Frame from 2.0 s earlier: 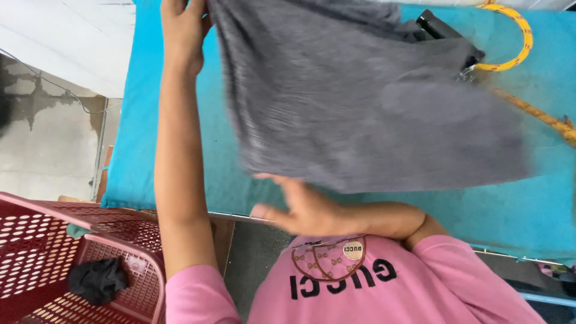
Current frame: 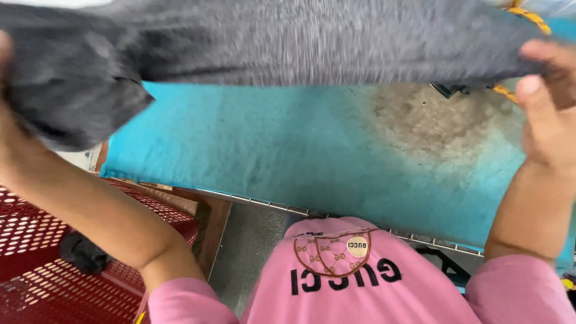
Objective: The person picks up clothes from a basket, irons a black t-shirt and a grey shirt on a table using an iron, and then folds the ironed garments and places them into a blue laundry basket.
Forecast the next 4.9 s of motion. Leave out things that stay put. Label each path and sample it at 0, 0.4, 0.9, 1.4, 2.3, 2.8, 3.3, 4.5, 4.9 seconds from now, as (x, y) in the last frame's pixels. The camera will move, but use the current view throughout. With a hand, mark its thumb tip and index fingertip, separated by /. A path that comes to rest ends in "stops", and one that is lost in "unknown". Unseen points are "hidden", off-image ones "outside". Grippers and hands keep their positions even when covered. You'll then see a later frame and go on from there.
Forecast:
grey t-shirt: (297, 40) (284, 107) (291, 117) (291, 117) (298, 99) (298, 104) (308, 99) (311, 117) (313, 121)
left hand: (56, 35)/(8, 3) (231, 203)/(211, 183) (231, 235)/(224, 239) (181, 191)/(164, 176) (212, 81)/(193, 69) (233, 205)/(232, 208) (176, 146)/(176, 133) (225, 132)/(220, 144) (210, 77)/(201, 79)
right hand: (525, 79)/(534, 50) (411, 171)/(422, 161) (437, 178)/(437, 176) (363, 24)/(376, 21) (372, 49)/(384, 18) (420, 177)/(421, 177) (475, 98)/(453, 105) (274, 172)/(278, 173) (395, 53)/(382, 28)

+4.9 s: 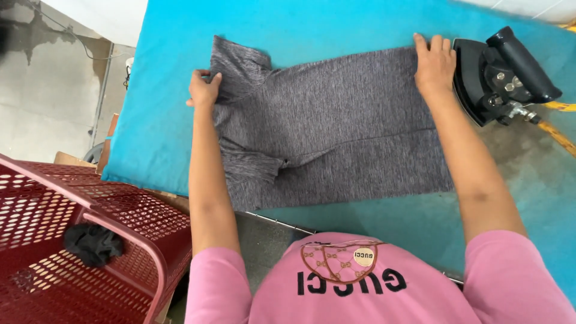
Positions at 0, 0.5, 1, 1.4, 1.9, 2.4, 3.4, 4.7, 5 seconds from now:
grey t-shirt: (328, 131) (332, 160) (329, 158) (328, 159) (327, 158) (328, 160) (257, 173) (334, 139) (335, 139)
black steam iron: (502, 79) (502, 79) (502, 79) (502, 79) (502, 79) (502, 79) (502, 79) (490, 81) (381, 103)
left hand: (220, 75)/(209, 76) (207, 193)/(216, 185) (178, 131)/(170, 134) (207, 203)/(205, 207) (201, 213)/(199, 215) (225, 175)/(222, 181) (202, 167)/(181, 152) (278, 94)/(252, 84) (275, 82)/(275, 80)
right hand: (428, 64)/(418, 35) (466, 171)/(449, 152) (430, 135)/(460, 137) (458, 160)/(463, 175) (470, 153)/(477, 167) (433, 140)/(452, 146) (311, 173)/(329, 159) (476, 60)/(510, 65) (353, 95)/(385, 99)

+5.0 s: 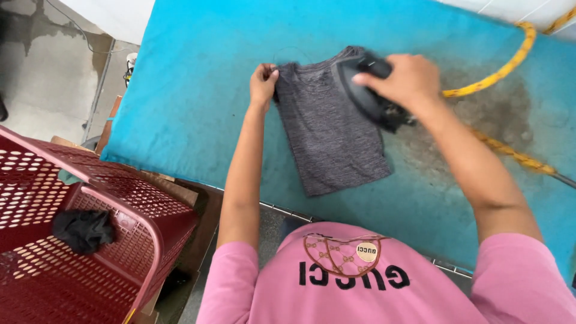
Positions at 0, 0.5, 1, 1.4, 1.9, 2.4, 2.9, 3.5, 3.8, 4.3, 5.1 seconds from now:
grey t-shirt: (331, 128) (326, 111) (331, 122) (331, 122) (331, 125) (330, 193) outside outside outside outside outside
black steam iron: (376, 90) (333, 159) (368, 99) (406, 52) (406, 63) (406, 63) (406, 63) (406, 63) (406, 63) hidden hidden
left hand: (276, 72)/(276, 70) (273, 68)/(270, 64) (307, 150)/(286, 144) (308, 194)/(302, 197) (307, 164)/(291, 160) (298, 223)/(297, 194) outside (447, 311)/(440, 292) (447, 320)/(459, 303) (292, 252)/(298, 231) (101, 220)/(86, 210)
right hand: (352, 77)/(381, 83) (307, 189)/(326, 170) (349, 86)/(374, 92) (393, 38)/(423, 23) (368, 141)/(389, 146) (347, 228)/(346, 217) outside outside outside outside (314, 251)/(322, 251)

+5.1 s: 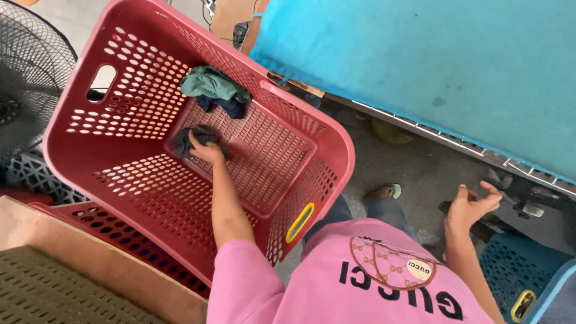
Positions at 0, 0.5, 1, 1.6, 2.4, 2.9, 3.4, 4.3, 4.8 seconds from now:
green underwear: (212, 86) (195, 77) outside outside outside outside outside outside outside
navy underwear: (225, 106) (220, 98) outside outside stops
dark grey underwear: (193, 141) (205, 114) (325, 63) outside stops
left hand: (203, 144)/(190, 132) (195, 89)/(175, 93) outside (457, 46)/(449, 6) outside outside outside outside outside
right hand: (466, 187)/(483, 186) (496, 188)/(512, 185) outside outside outside outside outside outside (564, 106)/(543, 101)

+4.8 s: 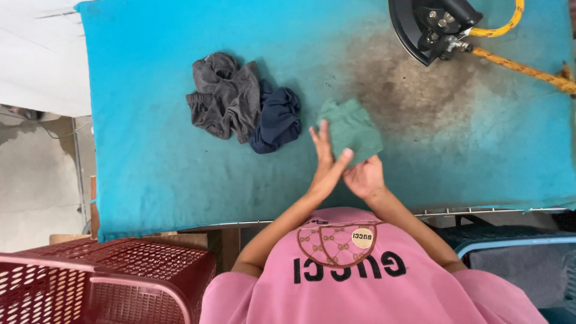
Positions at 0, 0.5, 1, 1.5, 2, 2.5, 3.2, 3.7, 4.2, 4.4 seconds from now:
green underwear: (351, 131) (225, 170) (217, 203) stops
navy underwear: (275, 119) (277, 109) (280, 174) (278, 156) (309, 171) (305, 145) (323, 170) (357, 164) (319, 151) (296, 157)
left hand: (353, 148)/(325, 117) (227, 172)/(185, 170) (280, 139)/(259, 125) (282, 146)/(268, 111) (295, 195)/(292, 164) (230, 128)/(233, 108) (331, 205)/(348, 168) (268, 151)/(247, 150) (228, 111)/(230, 114) (200, 109)/(208, 112)
right hand: (355, 149)/(345, 146) (273, 144)/(264, 132) (362, 88)/(349, 92) (297, 138)/(295, 136) (344, 127)/(341, 140) (383, 145)/(381, 136) (351, 172)/(349, 169) (451, 160)/(444, 150) (398, 147)/(419, 149) (405, 190)/(405, 184)

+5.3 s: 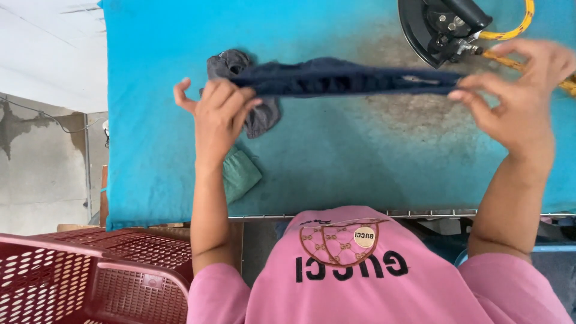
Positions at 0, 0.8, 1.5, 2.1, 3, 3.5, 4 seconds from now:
navy underwear: (337, 79) (339, 132) (231, 179) (224, 191) stops
dark grey underwear: (248, 95) (248, 95) (248, 95) (242, 98) (327, 89) (329, 125) (324, 131)
left hand: (260, 97)/(251, 97) (336, 156)/(328, 131) (225, 167)/(199, 164) (244, 82)/(232, 82) (267, 147)/(264, 140) (309, 130)/(302, 92) (334, 144)/(299, 120)
right hand: (452, 87)/(466, 83) (353, 159)/(372, 122) (311, 155)/(306, 151) (331, 125)/(328, 114) (402, 131)/(416, 113) (362, 129)/(381, 88) (327, 156)/(332, 131)

